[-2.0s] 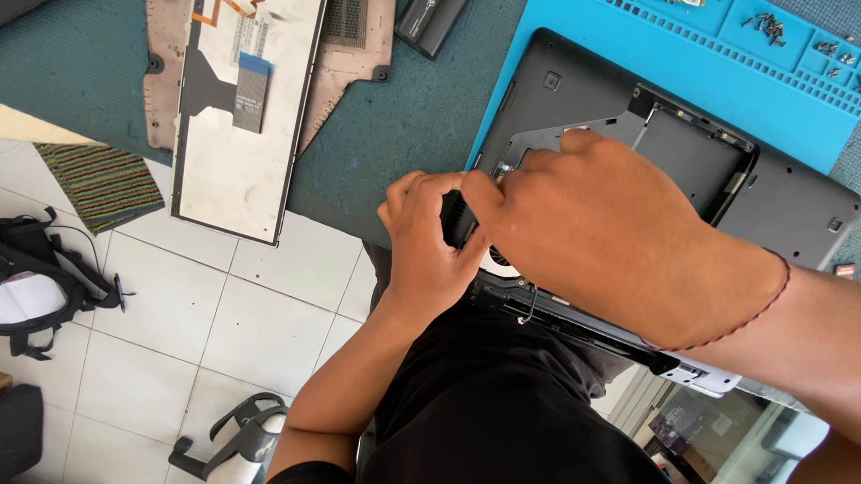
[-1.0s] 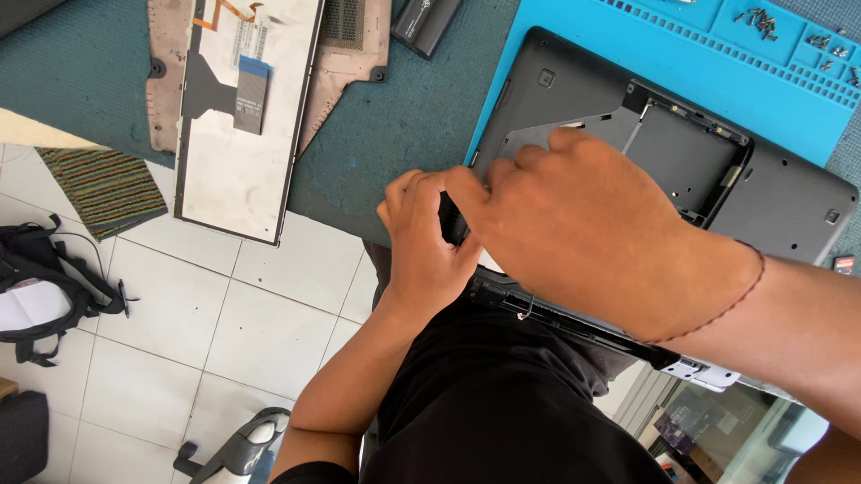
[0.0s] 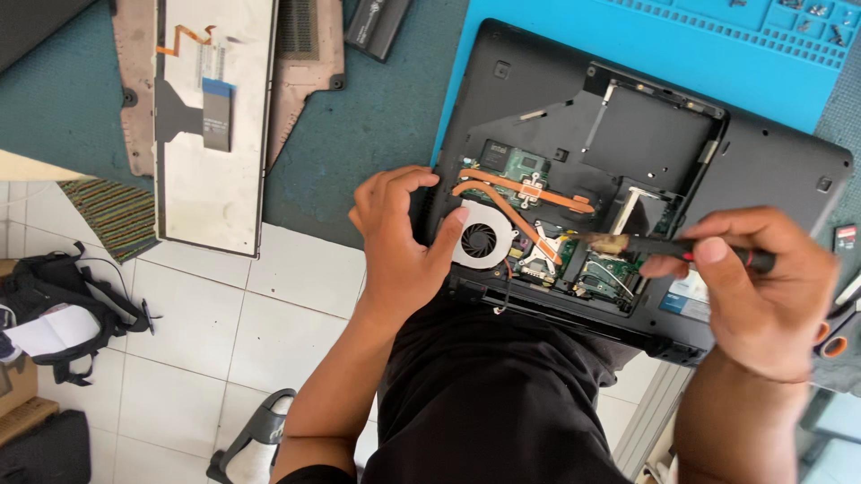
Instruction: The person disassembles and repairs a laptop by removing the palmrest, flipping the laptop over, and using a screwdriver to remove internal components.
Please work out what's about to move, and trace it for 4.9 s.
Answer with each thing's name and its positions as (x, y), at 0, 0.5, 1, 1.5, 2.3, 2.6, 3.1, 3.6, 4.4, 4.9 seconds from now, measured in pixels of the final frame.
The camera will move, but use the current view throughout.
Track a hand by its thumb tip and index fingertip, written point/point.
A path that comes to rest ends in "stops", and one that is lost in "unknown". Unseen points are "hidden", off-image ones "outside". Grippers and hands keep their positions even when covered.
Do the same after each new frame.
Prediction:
black and red screwdriver: (666, 249) (653, 292) (657, 307) (646, 311) (683, 308) (663, 312) (632, 326) (615, 333) (621, 323) (665, 285)
left hand: (462, 210)/(437, 182) (605, 295)/(606, 281) (627, 311)/(628, 290) (621, 304)/(620, 295) (605, 287)/(599, 291) (603, 287)/(601, 282) (573, 320)/(574, 316) (550, 322)/(550, 324) (552, 327)/(548, 288) (501, 225)/(517, 213)
right hand: (699, 239)/(693, 232) (705, 278)/(664, 287) (717, 298)/(669, 303) (654, 332)/(668, 301) (729, 330)/(709, 307) (701, 328)/(690, 309) (659, 334)/(658, 321) (647, 339)/(639, 324) (645, 337)/(665, 320) (678, 293)/(705, 288)

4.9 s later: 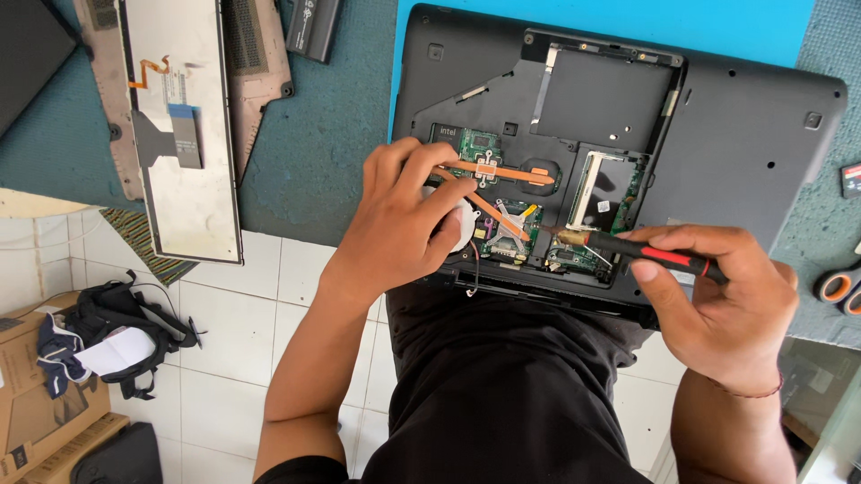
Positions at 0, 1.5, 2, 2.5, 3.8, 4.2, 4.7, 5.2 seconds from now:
left hand: (451, 205)/(466, 191) (461, 215)/(457, 185) (464, 216)/(463, 179) (476, 214)/(459, 191) (478, 199)/(456, 202) (470, 199)/(459, 194) (474, 205)/(461, 191) (480, 203)/(460, 188)
right hand: (639, 254)/(667, 247) (531, 202)/(494, 195) (515, 200)/(487, 188) (518, 183)/(523, 192) (513, 194)/(506, 180) (514, 198)/(512, 214) (510, 212)/(499, 182) (512, 211)/(489, 188)

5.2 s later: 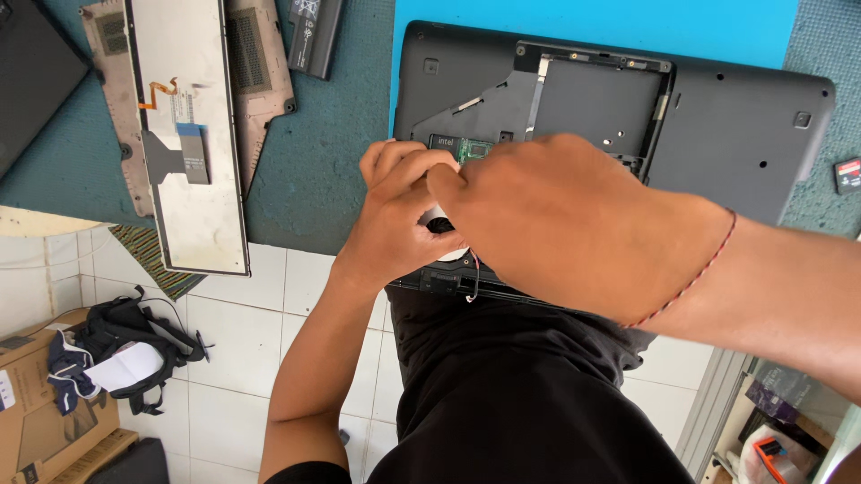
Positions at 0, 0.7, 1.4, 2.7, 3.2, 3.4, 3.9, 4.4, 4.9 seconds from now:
left hand: (478, 210)/(458, 196) (481, 214)/(445, 208) (485, 229)/(453, 204) (467, 206)/(455, 195) (477, 222)/(459, 196) (493, 230)/(465, 197) (494, 233)/(467, 206) stops
right hand: (510, 217)/(487, 195) (510, 220)/(480, 180) (505, 214)/(462, 175) (508, 194)/(504, 210) (516, 200)/(507, 204) (508, 205)/(499, 188) (497, 212)/(503, 184) (495, 179)/(500, 171) (489, 182)/(495, 173)

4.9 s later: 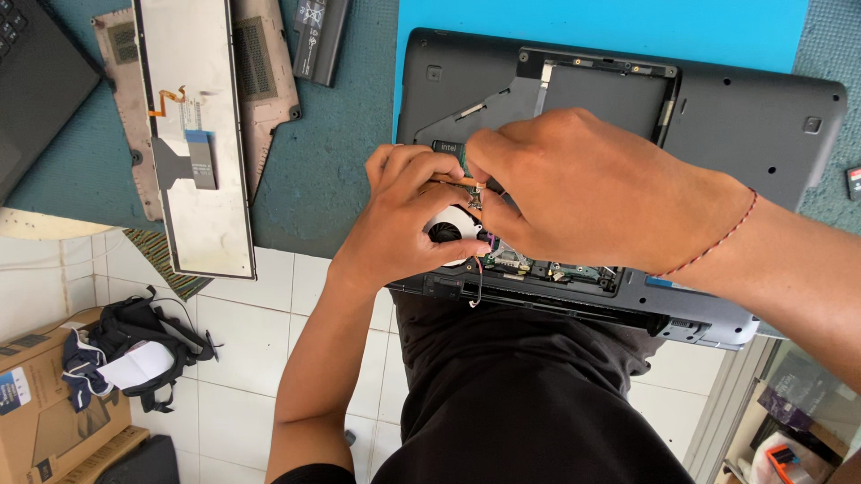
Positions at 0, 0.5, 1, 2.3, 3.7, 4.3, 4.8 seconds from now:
left hand: (495, 246)/(468, 211) (495, 246)/(468, 210) (485, 243)/(458, 204) stops
right hand: (491, 189)/(497, 180) (496, 195)/(505, 184) (489, 225)/(502, 207) (544, 211)/(486, 199) (500, 214)/(496, 187) (476, 215)/(524, 188) (516, 217)/(503, 191)

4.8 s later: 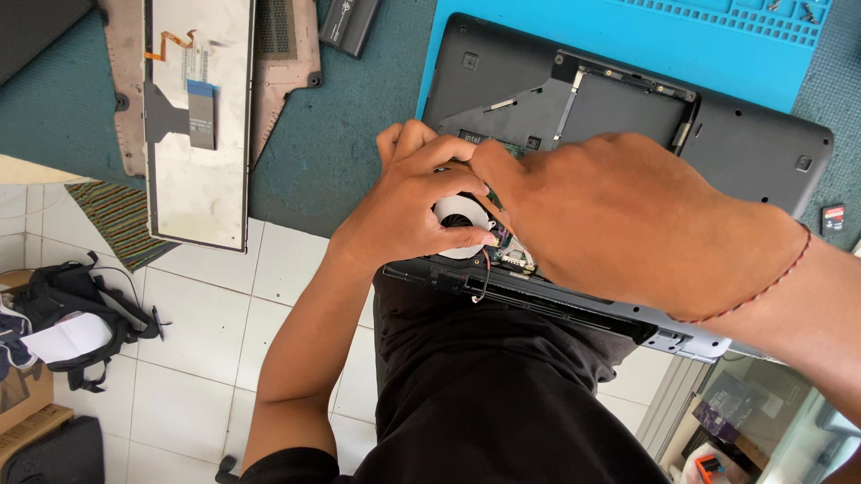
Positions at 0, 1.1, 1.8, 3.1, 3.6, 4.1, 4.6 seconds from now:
black and red screwdriver: hidden hidden hidden hidden (514, 193) (525, 188) (559, 186)
right hand: (543, 214)/(533, 186) (541, 204)/(533, 192) (543, 203)/(521, 186) (529, 221)/(505, 183) (512, 208)/(557, 192) (490, 190)/(557, 183) (517, 183)/(583, 194)

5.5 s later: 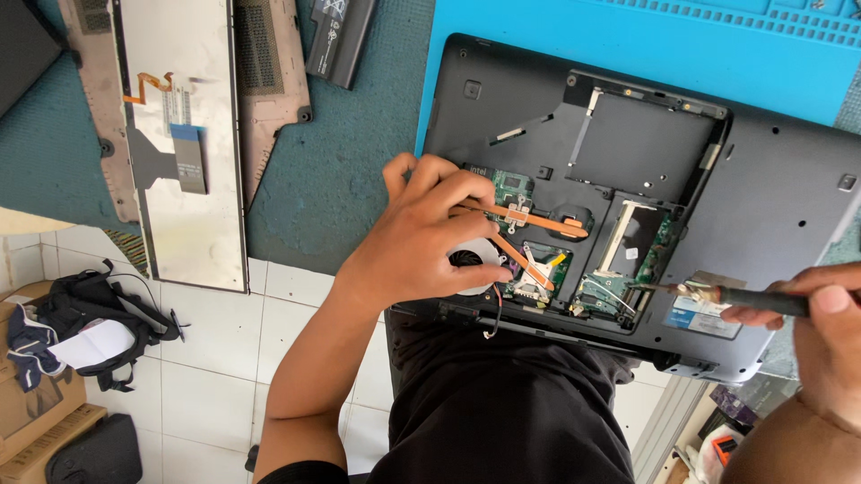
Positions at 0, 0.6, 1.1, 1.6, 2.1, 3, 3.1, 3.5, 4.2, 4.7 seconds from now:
black laptop with open underside: (626, 211) (626, 211) (634, 210) (649, 223) (665, 234) (665, 234) (665, 234) (665, 234) (653, 231) (643, 228)
black and red screwdriver: (751, 298) (780, 305) (835, 327) (832, 324) (727, 366) (639, 400) (642, 402) (657, 392) outside (856, 292)
left hand: (515, 277)/(481, 247) (511, 270)/(484, 232) (444, 288)/(415, 217) (462, 304)/(437, 241) (586, 381)/(583, 334) (618, 407)/(622, 402) (618, 404)/(623, 401) (625, 394)/(634, 377) (440, 306)/(399, 261) (455, 291)/(410, 261)
right hand: (827, 291)/(781, 295) (847, 331)/(812, 306) outside/(850, 322) outside/(854, 321) (776, 383)/(770, 369) (673, 415)/(638, 383) (658, 420)/(639, 387) (670, 405)/(662, 375) outside outside/(850, 293)

